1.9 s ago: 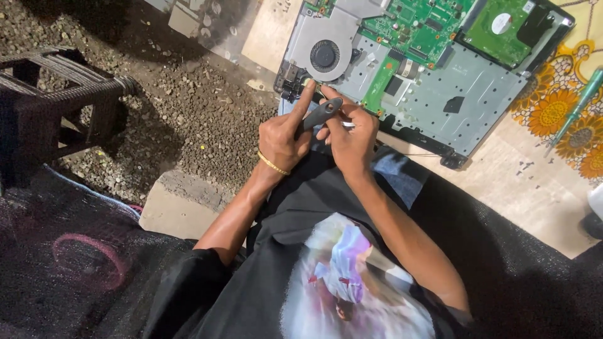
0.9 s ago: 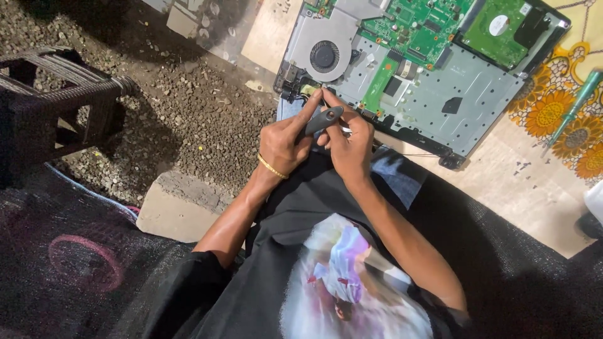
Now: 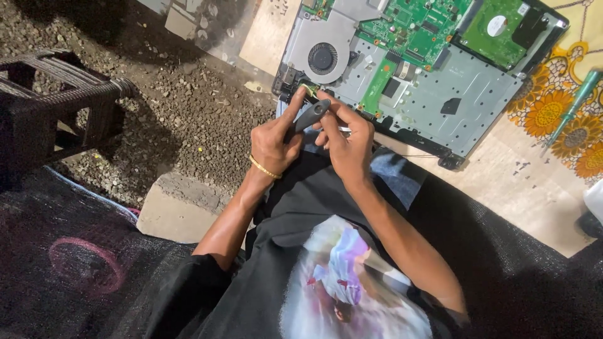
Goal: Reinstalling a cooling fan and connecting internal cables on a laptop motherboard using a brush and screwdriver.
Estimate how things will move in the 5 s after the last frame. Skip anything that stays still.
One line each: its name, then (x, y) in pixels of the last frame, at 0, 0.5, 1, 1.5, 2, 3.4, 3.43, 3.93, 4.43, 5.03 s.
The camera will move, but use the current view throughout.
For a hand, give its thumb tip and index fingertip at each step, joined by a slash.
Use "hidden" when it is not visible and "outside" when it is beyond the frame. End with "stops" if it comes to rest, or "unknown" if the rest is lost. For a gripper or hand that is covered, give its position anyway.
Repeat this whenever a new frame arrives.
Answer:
black-handled brush: (301, 122) (310, 121) (315, 116) (315, 114) (294, 123) (244, 92) (246, 94) (251, 89) (242, 104) (238, 98)
opened laptop with exposed motherboard: (410, 52) (410, 52) (410, 52) (410, 52) (410, 52) (410, 52) (410, 52) (410, 56) (421, 63) (437, 49)
small yellow-taped board with ribbon cable: (311, 92) (311, 89) (308, 89) (309, 88) (311, 96) (442, 159) (458, 160) (471, 159) (533, 184) (596, 184)
left hand: (301, 129)/(303, 92) (303, 129)/(311, 93) (301, 125)/(314, 90) (302, 130)/(312, 91) (299, 133)/(301, 100) (264, 97)/(261, 92) (268, 97)/(265, 89) (273, 92)/(271, 80) (270, 111)/(272, 81) (265, 88)/(275, 50)
right hand: (323, 113)/(320, 95) (326, 109)/(317, 98) (328, 114)/(316, 121) (328, 118)/(320, 134) (332, 119)/(319, 104) (455, 159)/(454, 153) (465, 160)/(464, 154) (483, 163)/(485, 158) (545, 190)/(552, 185) outside

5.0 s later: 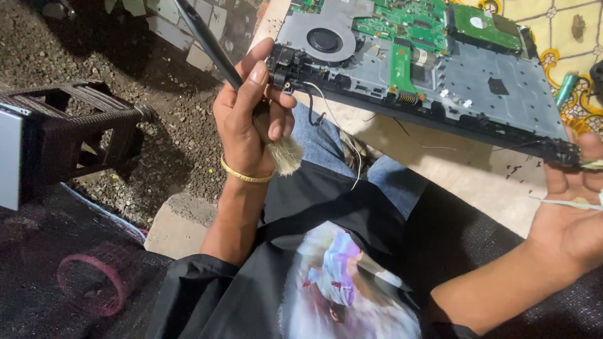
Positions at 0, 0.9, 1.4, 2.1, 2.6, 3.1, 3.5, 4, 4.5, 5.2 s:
black-handled brush: (236, 83) (233, 57) (231, 68) (238, 75) (237, 75) (236, 75) (236, 75) (236, 76) (247, 88) (258, 101)
opened laptop with exposed motherboard: (419, 45) (432, 35) (439, 27) (434, 31) (434, 32) (436, 34) (435, 34) (435, 34) (436, 37) (423, 42)
small yellow-taped board with ribbon cable: (593, 166) (586, 198) outside (330, 54) (331, 54) (329, 56) (328, 56) (326, 57) (336, 68) (330, 82)
left hand: (258, 73)/(267, 43) (282, 58)/(270, 19) (288, 72)/(277, 39) (293, 81)/(281, 51) (293, 82)/(280, 52) (295, 82)/(281, 52) (293, 82)/(281, 53) (293, 83)/(281, 53) (299, 99)/(288, 66) (300, 113)/(291, 82)
right hand: outside outside outside (335, 53)/(338, 31) (342, 60)/(343, 41) (340, 64)/(347, 60) (338, 62)/(342, 65) (333, 65)/(338, 66) (362, 76)/(354, 56) (347, 90)/(343, 78)

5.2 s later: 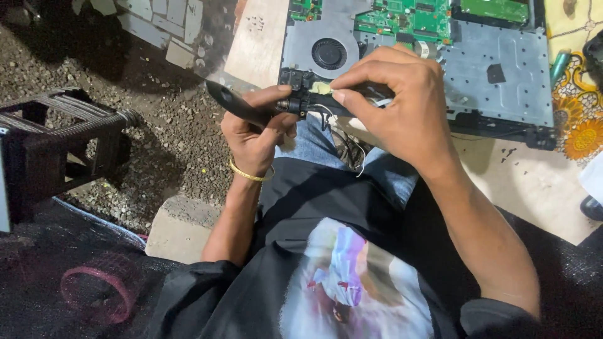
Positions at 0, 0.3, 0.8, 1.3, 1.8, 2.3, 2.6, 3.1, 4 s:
black-handled brush: (250, 112) (250, 113) (251, 117) (252, 115) (251, 112) (256, 101) (258, 100) (257, 104) (256, 108)
opened laptop with exposed motherboard: (416, 38) (408, 38) (407, 40) (408, 39) (413, 36) (447, 31) (454, 32) (455, 34) (453, 37)
small yellow-taped board with ribbon cable: (323, 89) (325, 94) (320, 95) (320, 90) (338, 90) (352, 78) (352, 78) (350, 80) (350, 86)
left hand: (294, 119)/(283, 90) (291, 122)/(282, 94) (289, 126)/(284, 98) (290, 124)/(284, 96) (290, 120)/(284, 90) (309, 105)/(297, 74) (312, 105)/(301, 76) (310, 108)/(299, 80) (309, 114)/(300, 84)
right hand: (341, 95)/(336, 84) (342, 94)/(336, 89) (330, 104)/(337, 96) (332, 96)/(339, 95) (351, 98)/(360, 78) (358, 85)/(360, 70) (362, 74)/(363, 74) (359, 82)/(364, 83) (362, 104)/(361, 87)

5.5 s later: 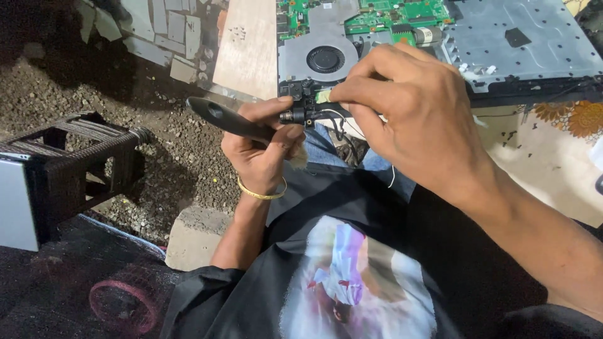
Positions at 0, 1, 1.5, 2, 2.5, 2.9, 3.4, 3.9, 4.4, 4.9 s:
black-handled brush: (247, 128) (243, 128) (252, 131) (260, 133) (259, 132) (260, 131) (262, 133) (262, 132) (257, 128) (261, 133)
opened laptop with exposed motherboard: (420, 29) (415, 29) (414, 32) (419, 35) (419, 32) (420, 30) (422, 31) (425, 31) (433, 24) (433, 26)
small yellow-taped board with ribbon cable: (324, 96) (321, 94) (323, 99) (346, 101) (342, 97) (333, 97) (333, 99) (336, 99) (338, 92) (339, 95)
left hand: (296, 127)/(283, 101) (294, 127)/(280, 102) (301, 132)/(288, 108) (308, 136)/(294, 111) (308, 136)/(294, 111) (309, 136)/(294, 111) (310, 136)/(296, 111) (311, 136)/(296, 110) (312, 128)/(297, 103) (315, 130)/(299, 107)
right hand: (354, 97)/(336, 95) (340, 99)/(338, 97) (343, 104)/(338, 99) (362, 107)/(354, 90) (358, 102)/(355, 81) (349, 96)/(345, 81) (350, 102)/(348, 93) (349, 103)/(350, 98) (351, 96)/(355, 94) (356, 108)/(351, 90)

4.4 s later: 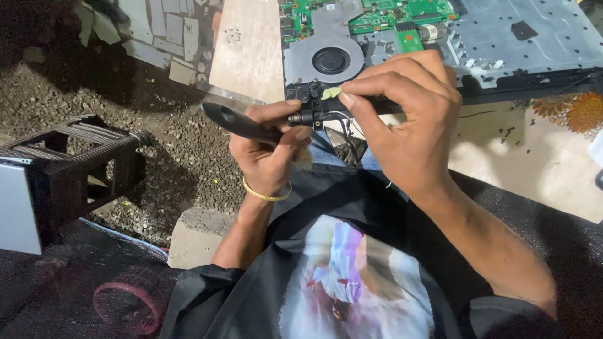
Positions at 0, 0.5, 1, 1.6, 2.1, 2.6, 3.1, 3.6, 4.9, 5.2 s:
black-handled brush: (253, 130) (257, 135) (256, 136) (254, 121) (255, 113) (279, 114) (281, 116) (300, 111) (259, 77) (269, 79)
opened laptop with exposed motherboard: (425, 25) (425, 27) (417, 29) (389, 34) (385, 34) stops
small yellow-taped board with ribbon cable: (332, 93) (333, 96) (329, 96) (310, 99) (301, 94) (302, 97) (302, 95) (305, 90) (295, 86) (296, 86)
left hand: (307, 130)/(292, 105) (310, 131)/(294, 108) (304, 133)/(291, 110) (284, 121)/(281, 106) (284, 111)/(279, 100) (290, 111)/(288, 101) (294, 113)/(290, 95) (297, 129)/(295, 89) (285, 93)/(262, 73) (289, 95)/(262, 71)
right hand: (345, 97)/(348, 95) (350, 109)/(345, 91) (356, 102)/(346, 90) (333, 119)/(324, 100) (313, 109)/(310, 94) (311, 106)/(312, 100) (307, 92)/(308, 95) (321, 97)/(316, 84) (306, 99)/(302, 88) (306, 100)/(303, 89)

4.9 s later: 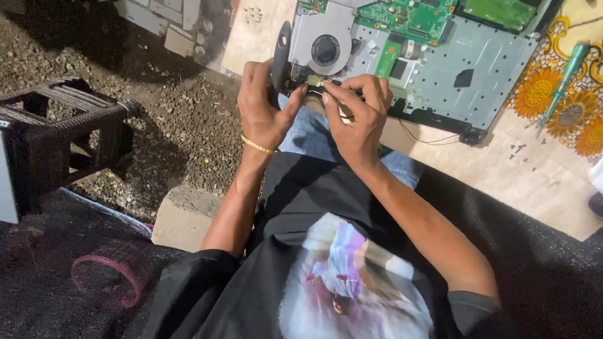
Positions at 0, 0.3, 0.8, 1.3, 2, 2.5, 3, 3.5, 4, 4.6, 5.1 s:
black-handled brush: (279, 68) (289, 71) (273, 76) (279, 64) (285, 55) (287, 56) (290, 54) (292, 54) (293, 55) (288, 64) (292, 59)
left hand: (304, 87)/(283, 63) (308, 90)/(284, 62) (310, 87)/(288, 71) (317, 82)/(282, 65) (319, 74)/(281, 64) (316, 75)/(282, 64) (320, 69)/(286, 67) (321, 71)/(287, 67) (320, 71)/(289, 64) (303, 81)/(288, 80) (314, 77)/(285, 74)
right hand: (326, 97)/(324, 85) (326, 97)/(324, 86) (330, 93)/(324, 86) (331, 86)/(328, 82) (333, 90)/(328, 85) (331, 89)/(328, 85) (337, 80)/(335, 75) (335, 82)/(333, 79) (335, 85)/(334, 81) (332, 99)/(329, 83) (360, 85)/(355, 68)

